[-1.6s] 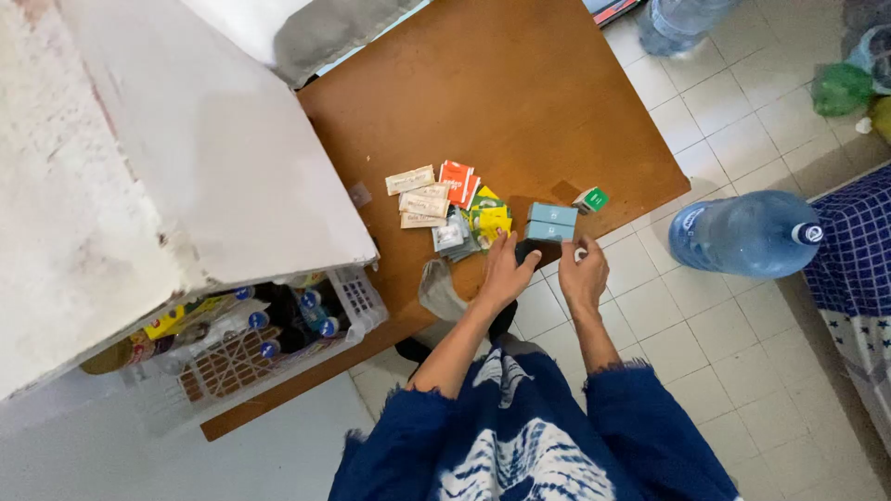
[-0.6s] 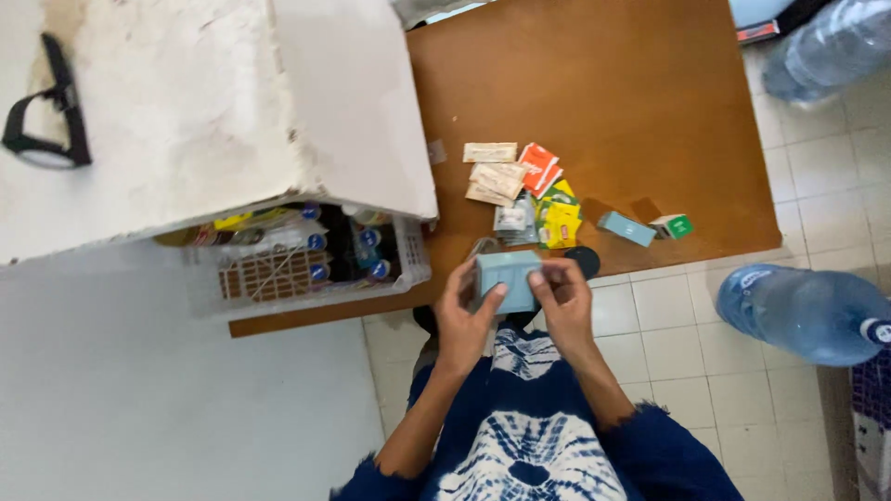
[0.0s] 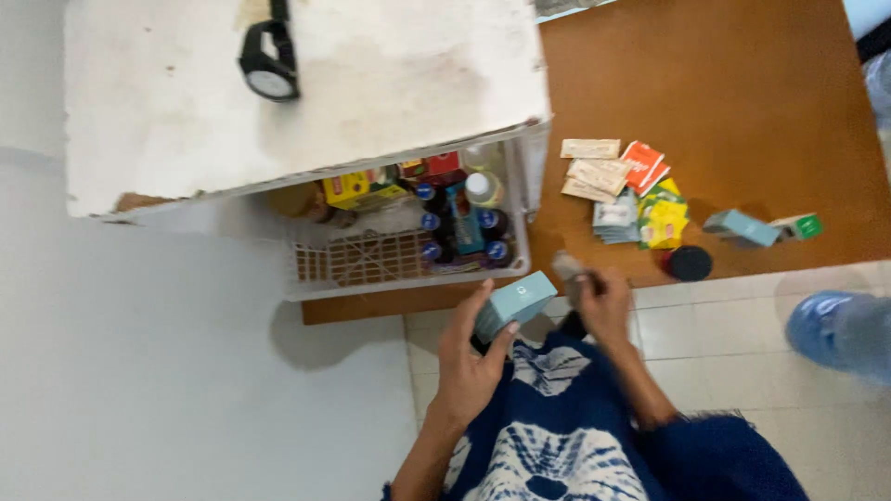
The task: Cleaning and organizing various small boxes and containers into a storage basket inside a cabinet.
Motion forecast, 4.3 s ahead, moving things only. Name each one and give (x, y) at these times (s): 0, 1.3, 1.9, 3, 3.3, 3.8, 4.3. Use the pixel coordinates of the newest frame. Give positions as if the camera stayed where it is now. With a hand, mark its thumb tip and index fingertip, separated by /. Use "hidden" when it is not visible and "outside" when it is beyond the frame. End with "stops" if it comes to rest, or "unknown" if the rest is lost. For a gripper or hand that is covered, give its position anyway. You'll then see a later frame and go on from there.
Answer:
light blue box: (514, 306) (482, 392) (466, 341) (451, 347) (419, 326) (443, 316) (434, 321)
gray cloth: (569, 270) (478, 334) (486, 306) (489, 306) (496, 328) (464, 321) (533, 302)
left hand: (514, 326)/(490, 284) (489, 382)/(489, 318) (455, 334)/(444, 309) (435, 339)/(426, 318) (397, 322)/(398, 288) (437, 327)/(441, 300) (414, 330)/(419, 301)
right hand: (582, 279)/(584, 273) (510, 344)/(509, 324) (521, 330)/(525, 310) (529, 312)/(527, 295) (524, 329)/(510, 311) (492, 332)/(480, 316) (551, 312)/(552, 284)

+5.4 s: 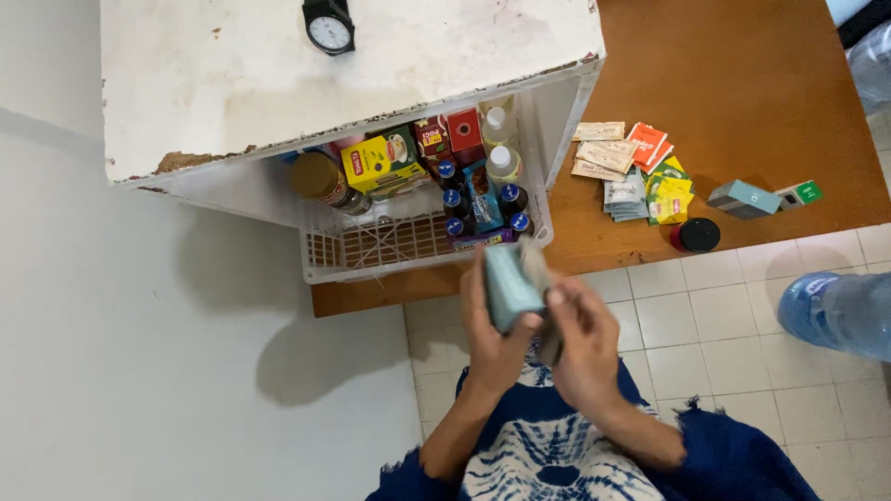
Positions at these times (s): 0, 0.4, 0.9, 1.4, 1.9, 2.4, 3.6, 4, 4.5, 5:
light blue box: (511, 287) (506, 285) (523, 277) (571, 300) (563, 302) (466, 315) (459, 290) (462, 271) (449, 213) (434, 174)
gray cloth: (539, 278) (531, 286) (548, 317) (590, 228) (599, 239) stops
white plastic storage basket: (422, 205) (422, 205) (422, 205) (422, 205) (422, 205) (422, 205) (445, 198) (445, 212) (437, 243) (432, 255)
left hand: (538, 318)/(479, 247) (512, 305)/(484, 261) (526, 301)/(512, 264) (600, 331)/(551, 267) (579, 339)/(562, 273) (470, 333)/(462, 286) (417, 251)/(423, 246) (433, 268)/(434, 266) (426, 315)/(425, 313) (422, 328)/(425, 324)
right hand: (555, 302)/(543, 284) (554, 315)/(540, 294) (567, 338)/(559, 316) (587, 244)/(586, 229) (573, 315)/(564, 265) (499, 327)/(508, 280) (481, 308)/(482, 271) (485, 295)/(483, 254) (475, 230)/(466, 194) (459, 187)/(446, 159)

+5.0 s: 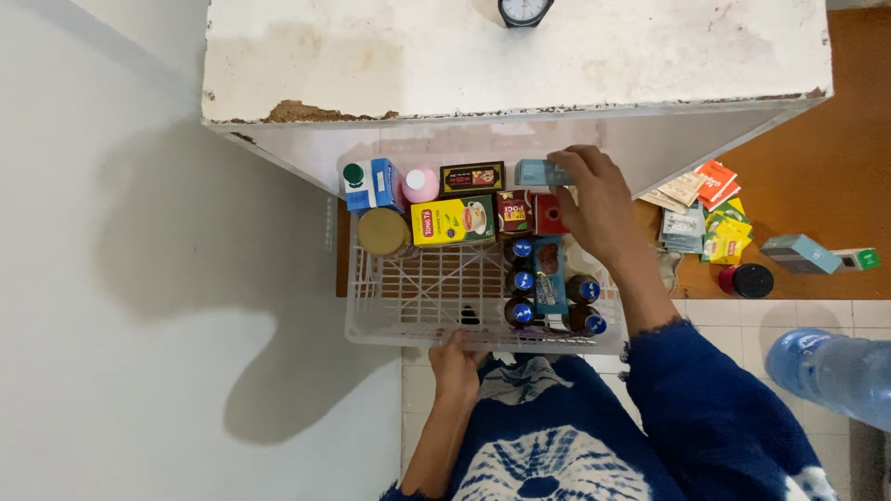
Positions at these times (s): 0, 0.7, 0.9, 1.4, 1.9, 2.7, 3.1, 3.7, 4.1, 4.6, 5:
light blue box: (800, 255) (800, 255) (800, 255) (800, 255) (800, 255) (800, 255) (800, 255) (800, 255) (825, 220) (703, 265) (678, 297)
gray cloth: (670, 269) (670, 269) (670, 269) (670, 269) (670, 269) (670, 269) (670, 269) (670, 269) (670, 269) (673, 245) (643, 262)
white plastic storage basket: (480, 253) (478, 253) (478, 253) (481, 239) (484, 211) (490, 196) (513, 197) stops
left hand: (461, 330)/(462, 325) (463, 329)/(462, 323) (463, 327)/(467, 322) (456, 316)/(456, 318) (462, 268)/(463, 266) (467, 237)/(474, 236) (560, 287)/(570, 286) (741, 265)/(736, 256) (763, 252)/(739, 219) (723, 276)/(696, 259) (690, 310)/(670, 283)
right hand: (557, 190)/(552, 158) (554, 185)/(543, 156) (554, 188)/(542, 148) (529, 311)/(520, 282) (536, 325)/(532, 296) (533, 309)/(531, 283) (627, 298)/(629, 270) (796, 267)/(818, 234) (832, 238)/(846, 216) (702, 258)/(704, 236) (657, 267)/(655, 258)

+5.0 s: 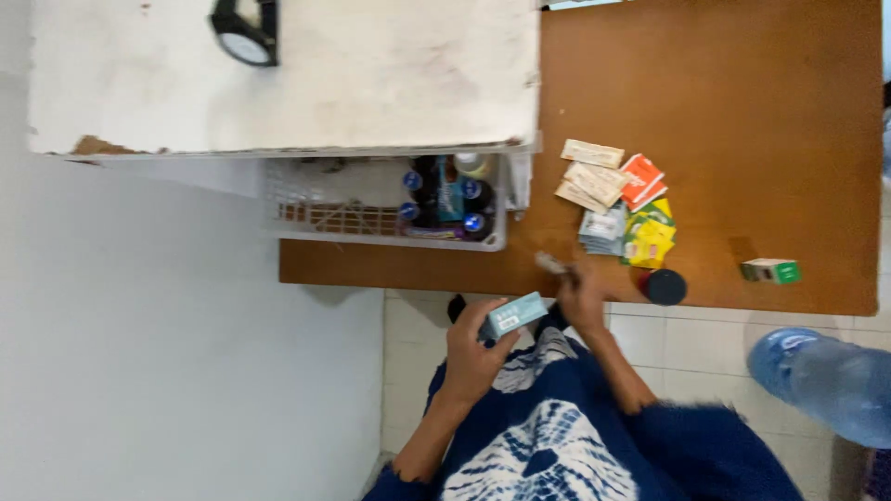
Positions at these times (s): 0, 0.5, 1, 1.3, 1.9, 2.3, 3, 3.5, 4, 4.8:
light blue box: (514, 315) (416, 329) (378, 303) (421, 339) (377, 321) (404, 335) (413, 322) (421, 313) (399, 323) (412, 347)
gray cloth: (555, 266) (448, 308) (384, 332) (396, 310) (432, 340) (417, 318) (440, 339) (388, 363) (399, 347) (440, 323)
left hand: (520, 329)/(505, 301) (424, 343)/(414, 314) (357, 303)/(379, 265) (400, 311)/(438, 297) (338, 292)/(403, 278) (388, 322)/(429, 309) (381, 303)/(408, 291) (389, 312)/(416, 329) (376, 325)/(424, 327) (388, 339)/(407, 298)
right hand: (563, 272)/(562, 264) (463, 335)/(451, 314) (402, 370)/(381, 350) (401, 357)/(380, 333) (454, 359)/(434, 345) (417, 360)/(402, 336) (439, 366)/(437, 342) (392, 402)/(374, 392) (405, 395)/(385, 379) (435, 334)/(432, 334)

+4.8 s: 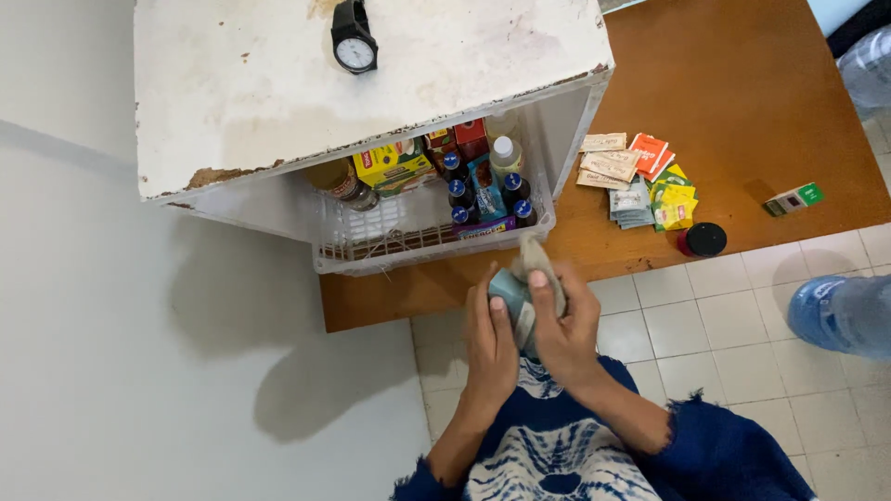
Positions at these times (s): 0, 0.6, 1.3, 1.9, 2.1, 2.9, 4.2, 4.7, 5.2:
light blue box: (512, 306) (500, 351) (490, 295) (525, 288) (544, 288) (491, 279) (494, 222) (479, 181) (456, 182)
gray cloth: (539, 271) (487, 304) (536, 285) (596, 242) (595, 231) (570, 248) stops
white plastic storage basket: (429, 200) (429, 200) (429, 200) (429, 200) (429, 200) (429, 200) (442, 238) (448, 265) (451, 278)
left hand: (495, 296)/(494, 267) (469, 296)/(524, 281) (441, 278)/(497, 271) (506, 270)/(518, 249) (554, 285)/(527, 246) (456, 282)/(463, 269) (427, 297)/(424, 299) (427, 339)/(415, 336) (428, 347)/(420, 343)
right hand: (541, 277)/(532, 285) (499, 343)/(495, 329) (555, 319)/(534, 305) (608, 262)/(597, 245) (591, 253)/(582, 234) (501, 300)/(503, 266) (506, 245)/(509, 213) (491, 203)/(486, 172) (477, 180)/(468, 156)

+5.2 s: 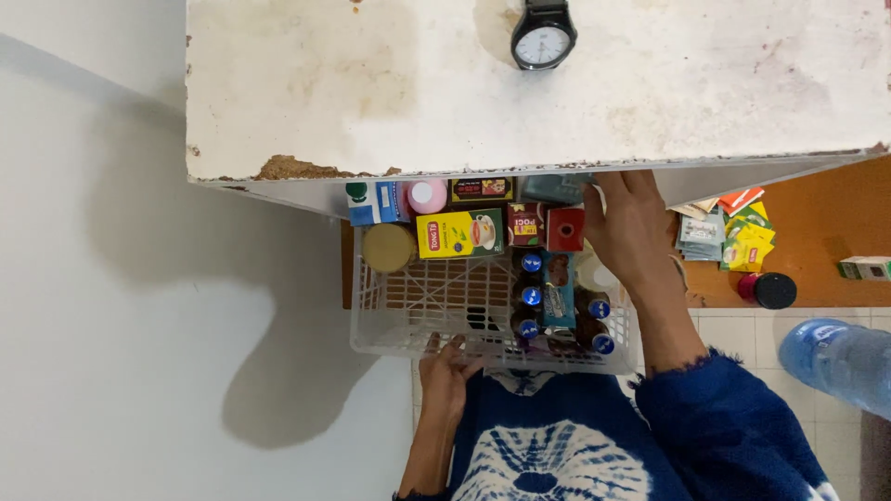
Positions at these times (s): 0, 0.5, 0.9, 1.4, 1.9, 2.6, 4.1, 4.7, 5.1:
light blue box: (561, 185) (560, 176) (552, 184) (548, 187) (546, 186) (552, 183) (534, 188) (538, 187) hidden
right hand: (588, 189)/(590, 159) (584, 196)/(582, 163) (571, 198)/(578, 195) (567, 195)/(566, 183) (564, 193)/(562, 175) (563, 194)/(570, 181) (541, 186)/(546, 162) (535, 180)/(548, 155) (522, 195)/(540, 177)

